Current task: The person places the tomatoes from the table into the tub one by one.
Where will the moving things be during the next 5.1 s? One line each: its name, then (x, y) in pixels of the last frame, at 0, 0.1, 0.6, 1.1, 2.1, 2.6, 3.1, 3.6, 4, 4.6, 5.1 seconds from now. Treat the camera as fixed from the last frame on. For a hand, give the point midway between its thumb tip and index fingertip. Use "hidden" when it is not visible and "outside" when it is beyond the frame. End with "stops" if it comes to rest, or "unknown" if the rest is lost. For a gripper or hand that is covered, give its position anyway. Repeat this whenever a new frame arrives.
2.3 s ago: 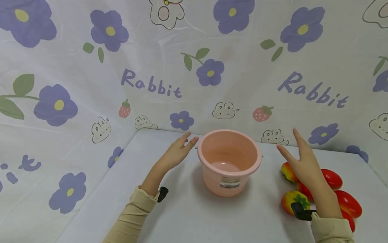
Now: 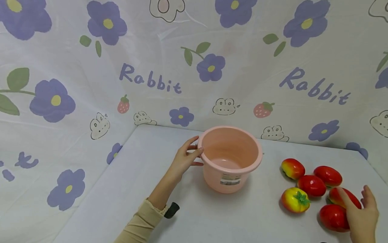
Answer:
red and yellow tomato: (344, 198) (344, 198) (343, 198) (346, 189) (318, 153) (300, 138) (278, 127) (255, 120) (236, 116) (220, 119) (211, 134)
right hand: (345, 182) (343, 183) (340, 182) (344, 173) (315, 139) (298, 124) (277, 115) (253, 109) (236, 106) (220, 108) (214, 109)

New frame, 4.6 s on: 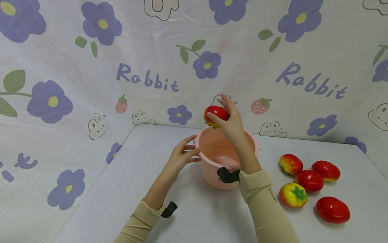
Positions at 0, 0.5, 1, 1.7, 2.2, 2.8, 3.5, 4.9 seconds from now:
red and yellow tomato: (216, 116) (208, 132) (222, 162) hidden hidden hidden hidden hidden
right hand: (216, 106) (210, 107) (216, 108) (236, 115) (252, 123) (274, 135) (305, 154) (332, 183)

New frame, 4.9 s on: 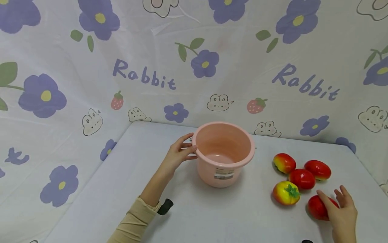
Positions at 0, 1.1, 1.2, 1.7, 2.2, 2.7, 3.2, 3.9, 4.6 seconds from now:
red and yellow tomato: (323, 207) (315, 175) (312, 172) (291, 150) (271, 136) (254, 127) (241, 124) (223, 118) (210, 119)
right hand: (324, 181) (315, 153) (311, 149) (291, 127) (271, 116) (255, 108) (240, 104) (222, 99) (209, 99)

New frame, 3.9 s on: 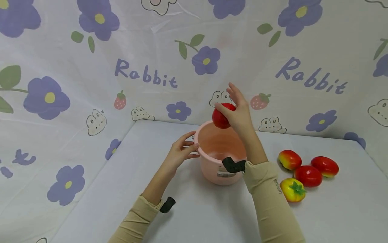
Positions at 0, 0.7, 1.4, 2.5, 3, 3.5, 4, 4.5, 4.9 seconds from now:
red and yellow tomato: (224, 115) (211, 116) (232, 156) stops
right hand: (223, 96) (210, 97) (213, 99) (246, 105) (279, 116) (303, 128) (317, 137) (326, 147) (324, 154)

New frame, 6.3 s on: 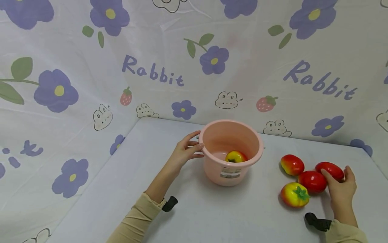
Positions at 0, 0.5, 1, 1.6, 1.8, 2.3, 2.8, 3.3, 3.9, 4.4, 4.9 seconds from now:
red and yellow tomato: (330, 172) (331, 171) (329, 164) (318, 149) (312, 142) (297, 130) (283, 119) (268, 110) (246, 102) (233, 101) (221, 102)
right hand: (328, 163) (329, 162) (328, 155) (316, 141) (311, 135) (298, 122) (285, 112) (269, 106) (248, 98) (236, 97) (224, 97)

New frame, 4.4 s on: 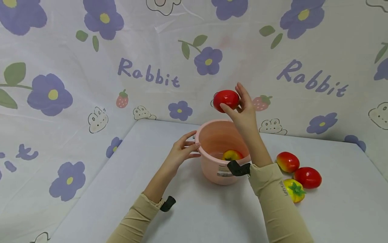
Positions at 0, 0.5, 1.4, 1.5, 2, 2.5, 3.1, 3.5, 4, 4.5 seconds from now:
red and yellow tomato: (226, 101) (215, 102) (214, 152) stops
right hand: (230, 96) (219, 97) (222, 97) (224, 98) (233, 102) (244, 109) (262, 119) (275, 123) (291, 133) (304, 145)

